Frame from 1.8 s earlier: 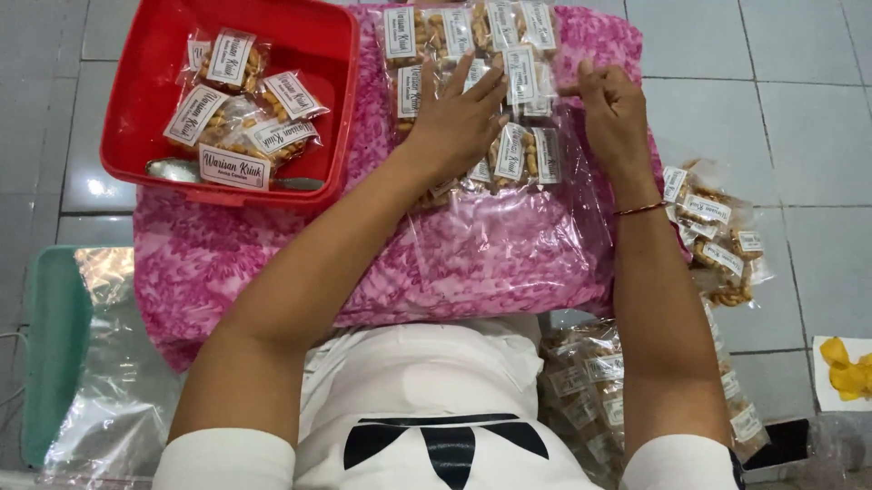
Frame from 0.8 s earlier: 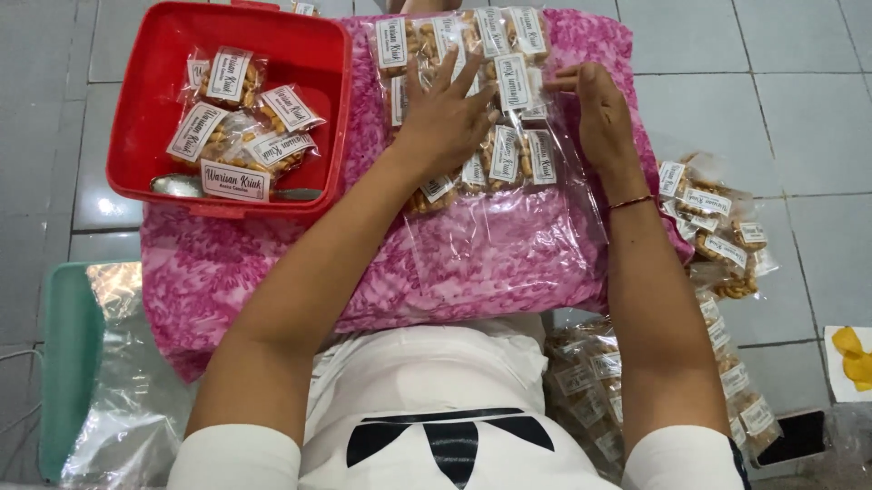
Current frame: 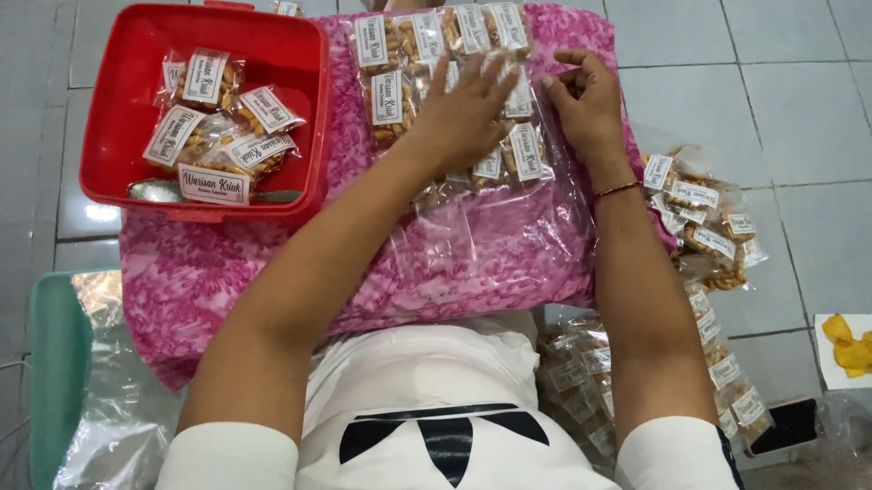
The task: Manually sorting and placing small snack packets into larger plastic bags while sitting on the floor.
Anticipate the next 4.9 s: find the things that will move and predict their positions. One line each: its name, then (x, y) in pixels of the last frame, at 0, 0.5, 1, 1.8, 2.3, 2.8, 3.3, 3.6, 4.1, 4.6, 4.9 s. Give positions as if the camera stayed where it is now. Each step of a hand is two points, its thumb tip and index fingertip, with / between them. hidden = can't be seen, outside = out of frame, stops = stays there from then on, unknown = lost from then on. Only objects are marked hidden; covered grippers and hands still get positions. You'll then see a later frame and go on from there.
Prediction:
small labeled snack packet: (267, 112) (267, 112) (267, 111) (289, 195) (379, 239) (393, 242) (397, 258) (395, 264) (391, 268) (388, 271) (399, 283)
large clear plastic bag of packets: (463, 152) (454, 149) (435, 152) stops
left hand: (511, 123)/(516, 66) (493, 171)/(503, 123) (272, 136)/(247, 84) (299, 227)/(295, 177) (391, 265)/(392, 249) (387, 258)/(395, 244) (378, 252)/(389, 235) (381, 253)/(391, 236) (391, 265)/(384, 262) (360, 246)/(367, 232) (363, 250)/(371, 223)
right hand: (545, 83)/(555, 56) (557, 71)/(558, 52) (648, 29)/(659, 3) (343, 258)/(333, 173) (422, 197)/(399, 181) (425, 202)/(402, 189) (414, 215)/(393, 195) (422, 214)/(401, 194) (421, 217)/(402, 201) (417, 233)/(404, 210) (427, 238)/(419, 226)

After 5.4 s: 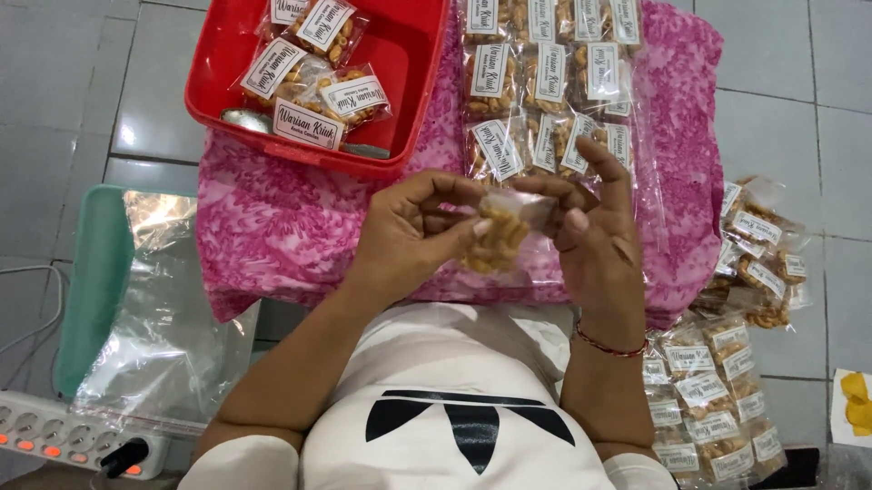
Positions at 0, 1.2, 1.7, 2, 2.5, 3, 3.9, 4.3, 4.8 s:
small labeled snack packet: (496, 235) (567, 244) (603, 318) (584, 308) (560, 260) (551, 154) (539, 137) stops
large clear plastic bag of packets: (553, 137) (553, 137) (552, 138) (551, 136) (547, 136) (542, 131) (542, 134) (544, 129) (537, 126)
left hand: (484, 225)/(478, 184) (527, 257)/(519, 193) (534, 262)/(544, 250) (531, 246)/(544, 237) (552, 221)/(560, 223) (564, 226)/(568, 229) (536, 180)/(535, 143) (534, 181)/(537, 142) (539, 169)/(546, 115)
right hand: (570, 209)/(583, 138) (568, 255)/(574, 232) (634, 327)/(646, 294) (611, 320)/(611, 306) (584, 287)/(580, 264) (566, 185)/(581, 160) (548, 190)/(569, 141) (540, 194)/(566, 151) (534, 257)/(555, 206)

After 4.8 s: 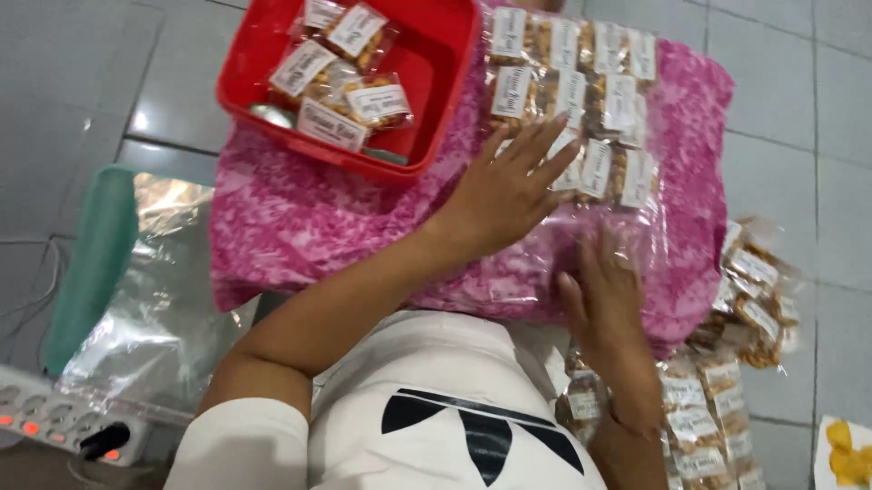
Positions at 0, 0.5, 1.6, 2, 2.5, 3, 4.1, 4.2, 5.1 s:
small labeled snack packet: (361, 33) (369, 38) (533, 197) (547, 220) (571, 211) (538, 212) (547, 227) (545, 228) (561, 207)
left hand: (568, 194)/(581, 143) (360, 54)/(343, 41) (543, 257)/(521, 220) (541, 238)/(535, 226) (541, 241)/(514, 184) (526, 210)/(538, 206) (534, 250)/(532, 243) (541, 265)/(533, 230) (535, 235)/(531, 205)
right hand: (555, 278)/(580, 231) (590, 336)/(583, 289) (563, 207)/(558, 197) (561, 222)/(559, 218) (566, 230)/(586, 220) (594, 226)/(604, 208) (566, 235)/(570, 219) (562, 229)/(567, 209) (556, 223)/(586, 209)

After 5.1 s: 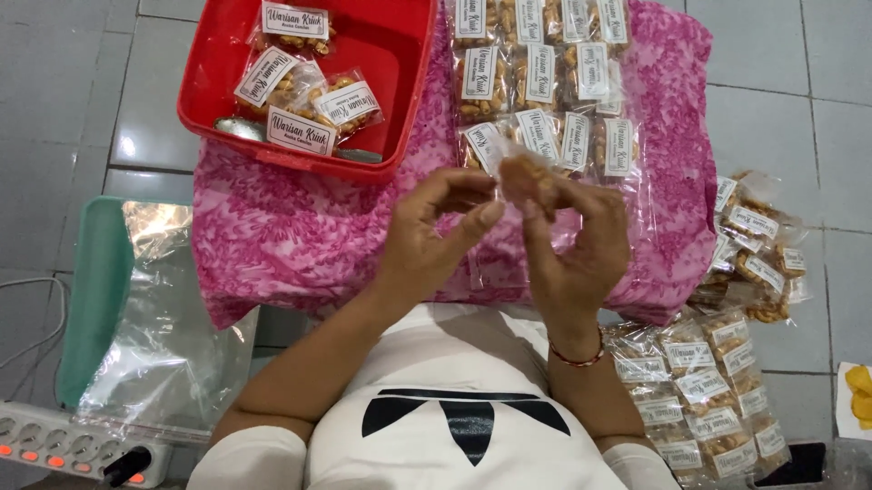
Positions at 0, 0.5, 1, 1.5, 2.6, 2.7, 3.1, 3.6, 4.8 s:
small labeled snack packet: (527, 181) (499, 189) (515, 251) (555, 294) (571, 196) (575, 176) (563, 135) (561, 131) (573, 132)
left hand: (499, 212)/(495, 183) (477, 195)/(497, 177) (512, 255)/(510, 238) (551, 303)/(550, 289) (539, 255)/(560, 231) stops
right hand: (524, 198)/(550, 180) (551, 204)/(571, 158) (534, 269)/(536, 223) (567, 315)/(583, 277) (566, 239)/(581, 204) (570, 218)/(586, 184) (552, 161)/(574, 133) (534, 162)/(561, 136) (534, 195)/(559, 141)

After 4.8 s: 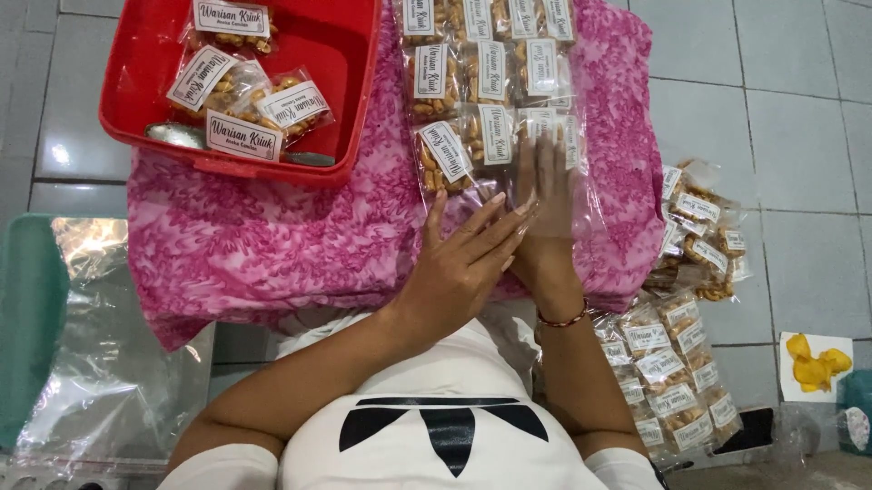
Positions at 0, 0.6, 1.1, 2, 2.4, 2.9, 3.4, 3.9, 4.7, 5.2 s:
small labeled snack packet: (292, 106) (292, 106) (292, 106) (345, 91) (489, 234) (527, 223) (490, 253) (494, 236) (482, 238) (482, 231)
left hand: (513, 255)/(528, 228) (518, 263)/(533, 227) (508, 249)/(519, 195) (350, 105)/(339, 76) (491, 261)/(473, 232) (481, 255)/(459, 177) (474, 269)/(484, 263) (481, 243)/(458, 198) (463, 233)/(479, 200) (479, 242)/(465, 252)
right hand: (501, 194)/(524, 141) (476, 232)/(460, 189) (485, 263)/(482, 193) (520, 318)/(507, 285) (513, 235)/(507, 216) (513, 239)/(555, 211) (504, 278)/(515, 290) (522, 238)/(532, 225) (505, 233)/(497, 228) (503, 240)/(504, 226)

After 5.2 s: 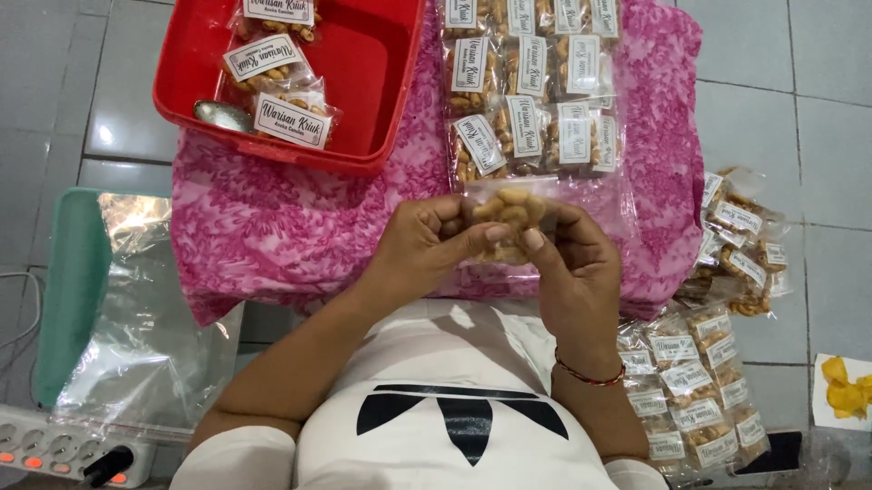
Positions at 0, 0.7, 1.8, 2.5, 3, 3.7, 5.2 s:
small labeled snack packet: (510, 220) (524, 208) (651, 292) (588, 208) (595, 142) stops
left hand: (506, 230)/(491, 240) (502, 234)/(502, 200) (555, 300)/(573, 281) (554, 242)/(590, 212) (552, 238)/(582, 215) stops
right hand: (530, 231)/(532, 217) (532, 236)/(540, 215) (678, 316)/(709, 281) (597, 246)/(599, 223) (572, 164)/(617, 124) (539, 196)/(563, 145) (546, 194)/(582, 150)

